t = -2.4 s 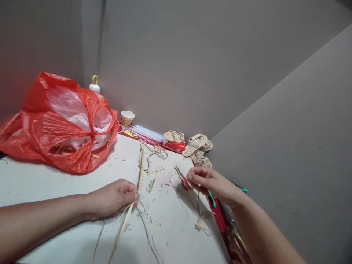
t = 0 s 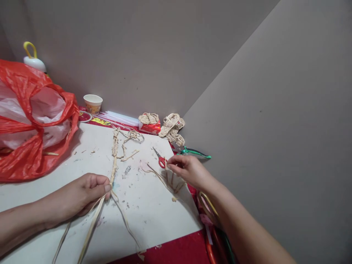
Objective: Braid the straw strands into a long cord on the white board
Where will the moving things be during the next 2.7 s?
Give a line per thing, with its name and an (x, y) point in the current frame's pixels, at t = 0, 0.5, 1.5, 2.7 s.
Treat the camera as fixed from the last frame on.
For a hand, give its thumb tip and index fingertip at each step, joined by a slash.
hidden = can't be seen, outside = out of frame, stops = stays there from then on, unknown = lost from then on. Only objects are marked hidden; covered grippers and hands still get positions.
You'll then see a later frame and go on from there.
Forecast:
braided straw cord: (114, 169) (112, 171) (91, 173) (108, 172)
flat straw strand: (166, 167) (150, 164) (74, 214) (118, 214)
left hand: (113, 189)/(104, 201) (114, 186)/(107, 200) (97, 208)/(95, 207) (113, 187)/(105, 199)
right hand: (169, 167)/(167, 170) (150, 162)/(152, 163) (76, 210)/(68, 212) (176, 161)/(173, 161)

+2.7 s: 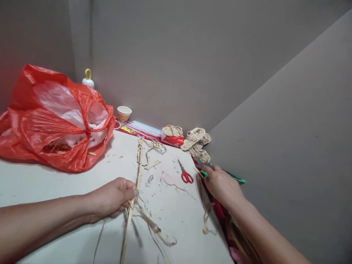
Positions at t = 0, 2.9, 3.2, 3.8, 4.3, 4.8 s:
red-handled scissors: (184, 172) (177, 210) (184, 192) (177, 188) stops
right hand: (202, 177)/(199, 177) (175, 214)/(184, 224) (187, 198)/(190, 202) (144, 204)/(136, 203) (148, 200)/(149, 211) (144, 196)/(149, 206)

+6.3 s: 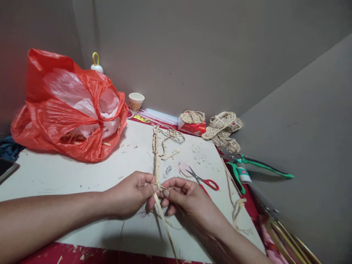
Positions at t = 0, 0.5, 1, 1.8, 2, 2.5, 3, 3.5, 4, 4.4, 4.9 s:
braided straw cord: (157, 166) (157, 166) (156, 166) (156, 164) (156, 164) (157, 168) (157, 172) (158, 177) (158, 168) (159, 168) (156, 169)
left hand: (162, 186)/(156, 197) (159, 187)/(159, 200) (157, 189)/(153, 200) (153, 185)/(148, 195) (152, 187)/(147, 195) (156, 193)/(155, 203) (159, 197)/(154, 179) (156, 213)/(151, 203) (160, 196)/(157, 206) (161, 189)/(155, 201) (154, 190)/(151, 202)
right hand: (160, 190)/(162, 192) (163, 188)/(161, 189) (156, 189)/(162, 194) (156, 185)/(162, 191) (155, 186)/(161, 189) (152, 189)/(157, 195) (156, 196)/(159, 195) (153, 201)/(159, 199) (157, 194)/(162, 201) (158, 192)/(160, 193) (159, 195)/(155, 194)

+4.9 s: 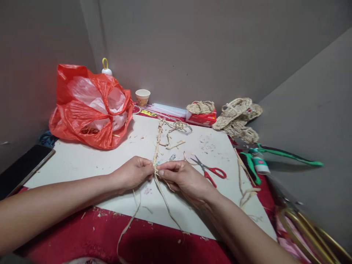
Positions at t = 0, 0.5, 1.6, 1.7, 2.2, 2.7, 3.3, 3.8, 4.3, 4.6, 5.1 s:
left hand: (155, 170)/(151, 179) (156, 171)/(150, 180) (157, 171)/(153, 180) (157, 171)/(152, 180) (157, 172)/(154, 182) (157, 172)/(152, 182) (156, 169)/(150, 178) (157, 168)/(153, 176) (158, 169)/(155, 180) (154, 166)/(148, 175) (147, 172)/(148, 179)
right hand: (157, 173)/(156, 173) (160, 170)/(162, 172) (158, 172)/(161, 174) (159, 171)/(160, 172) (159, 170)/(161, 172) (156, 172)/(160, 173) (155, 174)/(154, 171) (163, 169)/(163, 165) (152, 165)/(158, 180) (155, 167)/(162, 179) (150, 171)/(154, 179)

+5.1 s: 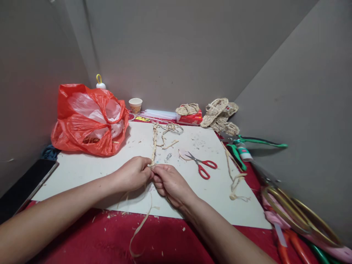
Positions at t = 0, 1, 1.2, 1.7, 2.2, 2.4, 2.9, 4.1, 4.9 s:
left hand: (148, 171)/(150, 177) (143, 169)/(142, 156) (151, 169)/(152, 174) (151, 168)/(151, 178) (155, 171)/(154, 180) (153, 171)/(150, 177) (154, 171)/(152, 179) (157, 168)/(154, 174) (158, 168)/(152, 176)
right hand: (151, 169)/(155, 176) (149, 176)/(149, 178) (150, 175)/(153, 179) (152, 170)/(155, 179) (152, 173)/(155, 184) (158, 173)/(162, 185) (155, 181)/(155, 193) unknown

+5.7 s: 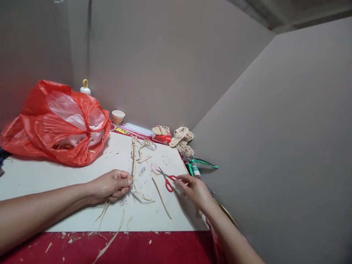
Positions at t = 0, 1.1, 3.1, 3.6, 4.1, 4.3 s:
red plastic bag: (58, 125) (58, 125) hidden hidden (72, 134) (72, 134)
knotted straw strand: (197, 210) (196, 195) hidden hidden hidden hidden
right hand: (176, 181)/(175, 180) (186, 169)/(190, 172) unknown

